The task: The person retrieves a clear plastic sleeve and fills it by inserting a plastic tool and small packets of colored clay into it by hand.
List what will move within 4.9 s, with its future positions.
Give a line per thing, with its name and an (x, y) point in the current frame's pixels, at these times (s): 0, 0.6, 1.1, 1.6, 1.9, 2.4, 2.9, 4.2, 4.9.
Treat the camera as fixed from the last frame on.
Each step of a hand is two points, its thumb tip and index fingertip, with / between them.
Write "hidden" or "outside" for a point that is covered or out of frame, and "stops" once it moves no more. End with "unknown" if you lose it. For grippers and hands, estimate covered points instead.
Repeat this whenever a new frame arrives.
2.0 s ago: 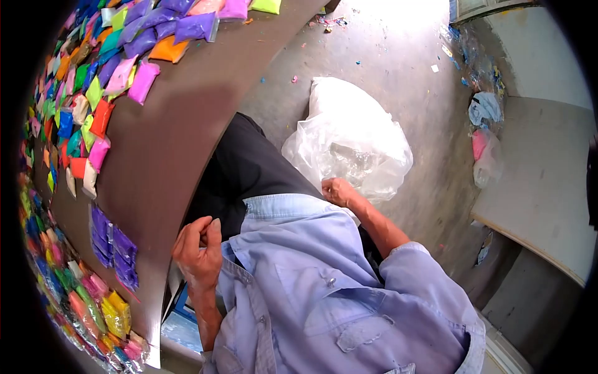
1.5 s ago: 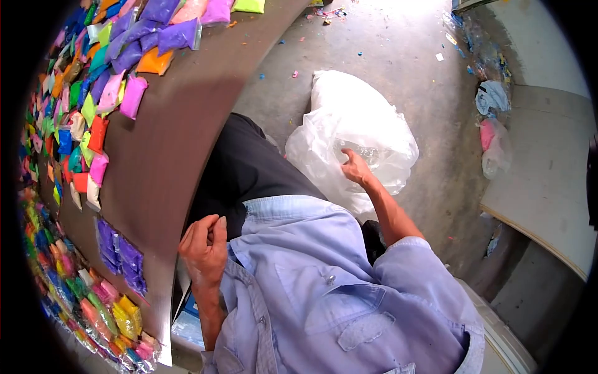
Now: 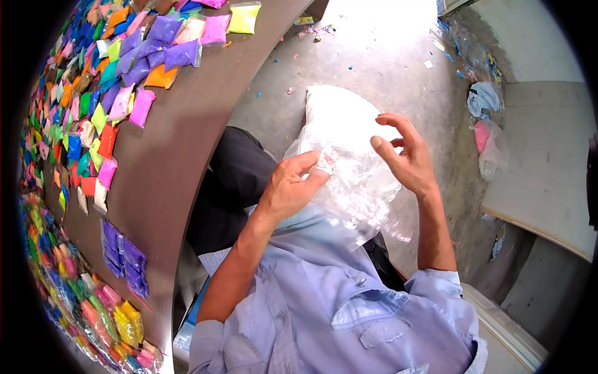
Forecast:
clear plastic sleeve: hidden (272, 167) (245, 131) (257, 130) (261, 131) (263, 134) (276, 147) (276, 167) (271, 172)
bunch of clear plastic sleeves: (353, 192) (331, 190) (366, 173) (363, 172) (367, 176) (371, 177) (369, 176) (332, 166) (333, 165)
left hand: (327, 171)/(330, 161) (280, 163)/(285, 149) (253, 156)/(261, 147) (252, 159)/(263, 153) (255, 161)/(265, 155) (256, 164)/(265, 159) (266, 164)/(269, 164) (264, 169)/(260, 172) (263, 181)/(254, 178)
right hand: (373, 137)/(378, 119) (358, 169)/(338, 158) (404, 165)/(400, 163) (396, 161)/(401, 163) (401, 163)/(401, 165) (401, 166)/(398, 166) (401, 169)/(398, 171) (338, 164)/(336, 163) (360, 131)/(360, 140)

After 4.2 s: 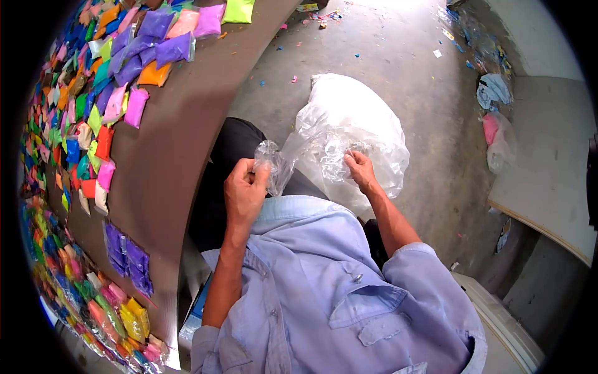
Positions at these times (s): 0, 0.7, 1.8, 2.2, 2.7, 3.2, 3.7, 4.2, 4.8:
clear plastic sleeve: (278, 163) (272, 171) (231, 205) (220, 214) (200, 225) (163, 233) (163, 225) (160, 225) (164, 231)
left hand: (266, 165)/(262, 168) (264, 180)/(254, 178) (210, 250)/(165, 224) (193, 254)/(187, 244) (175, 261)/(165, 255) (152, 235)/(153, 228) (128, 234)/(142, 229) (141, 234)/(123, 230) (128, 232)/(127, 228)
right hand: (344, 156)/(342, 155) (367, 125)/(367, 133) (275, 142)/(274, 159) (263, 138)/(260, 139) (222, 156)/(223, 151) (183, 224)/(160, 166) (166, 174)/(172, 178) (153, 187)/(149, 181) (178, 198)/(174, 191)

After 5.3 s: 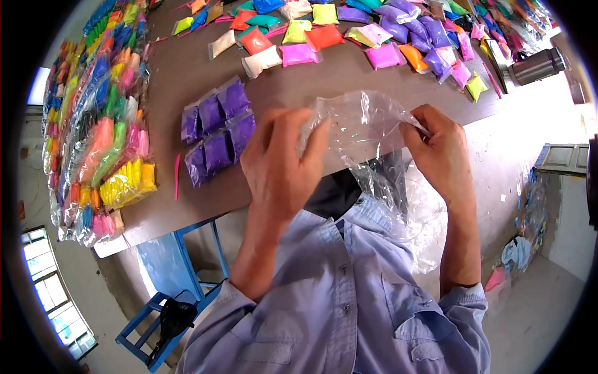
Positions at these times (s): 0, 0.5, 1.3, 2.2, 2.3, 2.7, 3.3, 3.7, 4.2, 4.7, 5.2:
clear plastic sleeve: (376, 159) (372, 152) (387, 152) (371, 154) (364, 147) (362, 146) (369, 154) stops
pink plastic clay tool: (177, 176) (177, 176) (177, 176) (177, 176) (177, 176) (172, 173) (301, 175) (331, 154) (340, 159) (332, 148) (321, 142)
left hand: (326, 132)/(310, 114) (352, 197)/(339, 171) (343, 185)/(341, 156) (317, 198)/(312, 178) (295, 191)/(286, 174) (172, 175)/(168, 172) (290, 184)/(290, 177) (325, 163)/(323, 166) (326, 171)/(328, 174) (320, 162)/(321, 162) (313, 157)/(316, 159)
right hand: (411, 130)/(413, 125) (396, 111)/(402, 102) (347, 155)/(332, 135) (345, 173)/(328, 124) (344, 175)/(325, 124) (344, 173)/(326, 118) (342, 167)/(335, 107) (342, 165)/(337, 104) (340, 168)/(335, 103) (343, 165)/(338, 105) (343, 167)/(336, 108)

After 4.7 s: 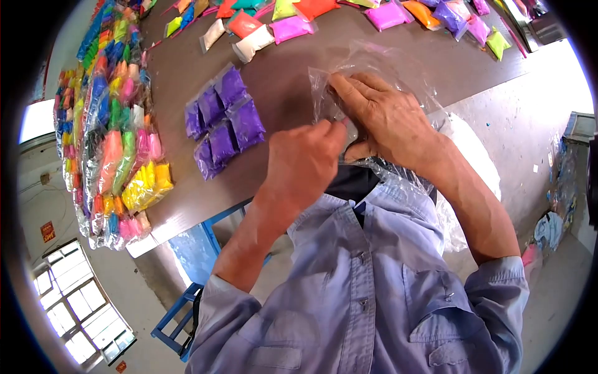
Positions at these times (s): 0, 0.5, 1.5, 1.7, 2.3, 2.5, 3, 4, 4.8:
pink plastic clay tool: (340, 124) (327, 118) (327, 128) (312, 113) (341, 134) (336, 127) (335, 111) hidden hidden
left hand: (329, 141)/(328, 141) (320, 136)/(322, 138) (314, 147)/(320, 144) (310, 129)/(310, 133) (330, 145)/(332, 143) (324, 145)/(330, 137) (326, 129)/(327, 123) (323, 112)/(330, 108) (324, 111)/(329, 109)
right hand: (356, 142)/(337, 74) (356, 144)/(337, 78) (339, 135)/(335, 97) (338, 141)/(329, 91) (355, 140)/(347, 100) (355, 142)/(346, 98) (353, 151)/(347, 102) (351, 146)/(348, 110) (351, 145)/(347, 112)

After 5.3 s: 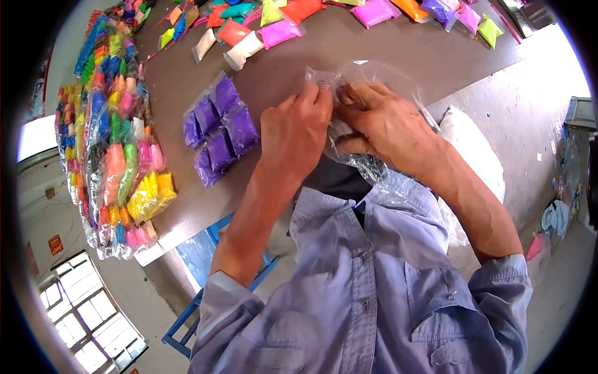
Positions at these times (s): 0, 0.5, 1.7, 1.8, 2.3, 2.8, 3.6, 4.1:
clear plastic sleeve: (374, 137) (375, 134) (375, 138) (372, 135) (368, 146) (381, 152) (386, 140) (404, 139)
pink plastic clay tool: hidden (327, 99) (333, 90) (322, 92) (301, 109) (319, 73) (316, 69) (331, 70)
left hand: (318, 107)/(317, 110) (324, 116)/(322, 120) (323, 101)/(325, 97) (312, 107)/(312, 99) (300, 120)/(302, 117) (321, 81)/(318, 81) (318, 75)/(314, 80) (332, 74)/(322, 77)
right hand: (346, 147)/(342, 113) (346, 145)/(343, 116) (341, 139)/(337, 112) (342, 143)/(341, 110) (362, 125)/(357, 130) (385, 121)/(372, 121) (399, 130)/(400, 133) (398, 102)/(402, 93)

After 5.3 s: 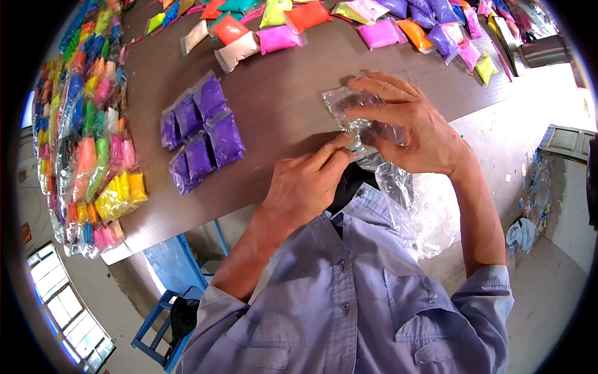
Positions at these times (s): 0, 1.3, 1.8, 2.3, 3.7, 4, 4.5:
pink plastic clay tool: hidden (349, 124) (345, 126) (334, 116) (346, 115) (342, 111) (333, 102)
left hand: (338, 164)/(344, 157) (332, 133)/(340, 125) (329, 136)/(337, 132) (328, 122)/(329, 114) (333, 114)/(336, 111) (330, 110)/(332, 107) (329, 110)/(330, 106)
right hand: (375, 138)/(355, 113) (365, 147)/(355, 90) (365, 148)/(353, 90) stops

